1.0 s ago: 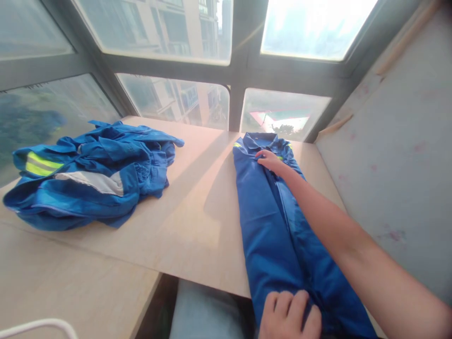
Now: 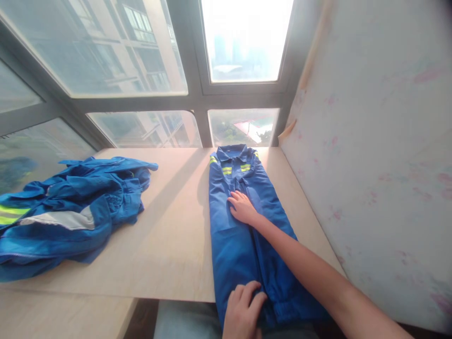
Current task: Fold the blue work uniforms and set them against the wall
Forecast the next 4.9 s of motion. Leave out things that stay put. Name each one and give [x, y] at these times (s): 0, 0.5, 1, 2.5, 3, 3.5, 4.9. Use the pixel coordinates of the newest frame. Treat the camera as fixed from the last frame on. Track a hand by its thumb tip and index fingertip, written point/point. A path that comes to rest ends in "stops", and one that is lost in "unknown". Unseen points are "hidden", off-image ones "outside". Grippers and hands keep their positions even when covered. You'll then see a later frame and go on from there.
blue work jacket with yellow stripes and white logo: [253, 226] [252, 228] [255, 236] [258, 243] [250, 226] [251, 225] [251, 235]
left hand: [253, 321]/[265, 300] [254, 324]/[259, 300] [241, 328]/[247, 299] [210, 251]/[224, 244] [224, 238]/[221, 229] [226, 232]/[225, 225] [232, 195]/[223, 186]
right hand: [233, 209]/[228, 201] [256, 265]/[246, 253] [290, 326]/[278, 289] [250, 217]/[247, 218] [280, 208]/[274, 213] [291, 233]/[284, 222] [261, 192]/[264, 182]

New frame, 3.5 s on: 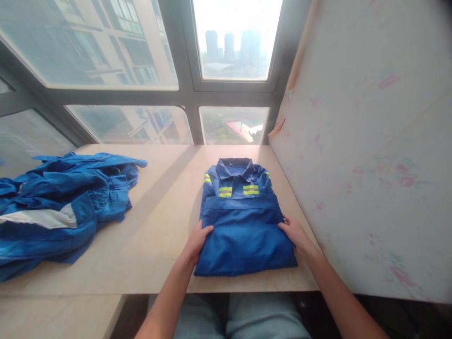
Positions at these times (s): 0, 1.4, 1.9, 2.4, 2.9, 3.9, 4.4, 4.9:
blue work jacket with yellow stripes and white logo: [242, 218] [242, 229] [240, 233] [241, 243] [241, 244] [236, 204] [229, 195] [226, 202]
left hand: [217, 225]/[216, 219] [223, 191]/[214, 183] [223, 200]/[218, 192] [202, 225]/[207, 212] [193, 238]/[212, 232] [201, 206]/[205, 207] [198, 205]/[199, 209] [197, 216]/[192, 200]
right hand: [279, 225]/[272, 215] [251, 187]/[254, 178] [249, 195]/[250, 185] [270, 214]/[264, 203] [282, 234]/[266, 228] [266, 191]/[262, 189] [261, 189]/[261, 197] [258, 193]/[257, 184]

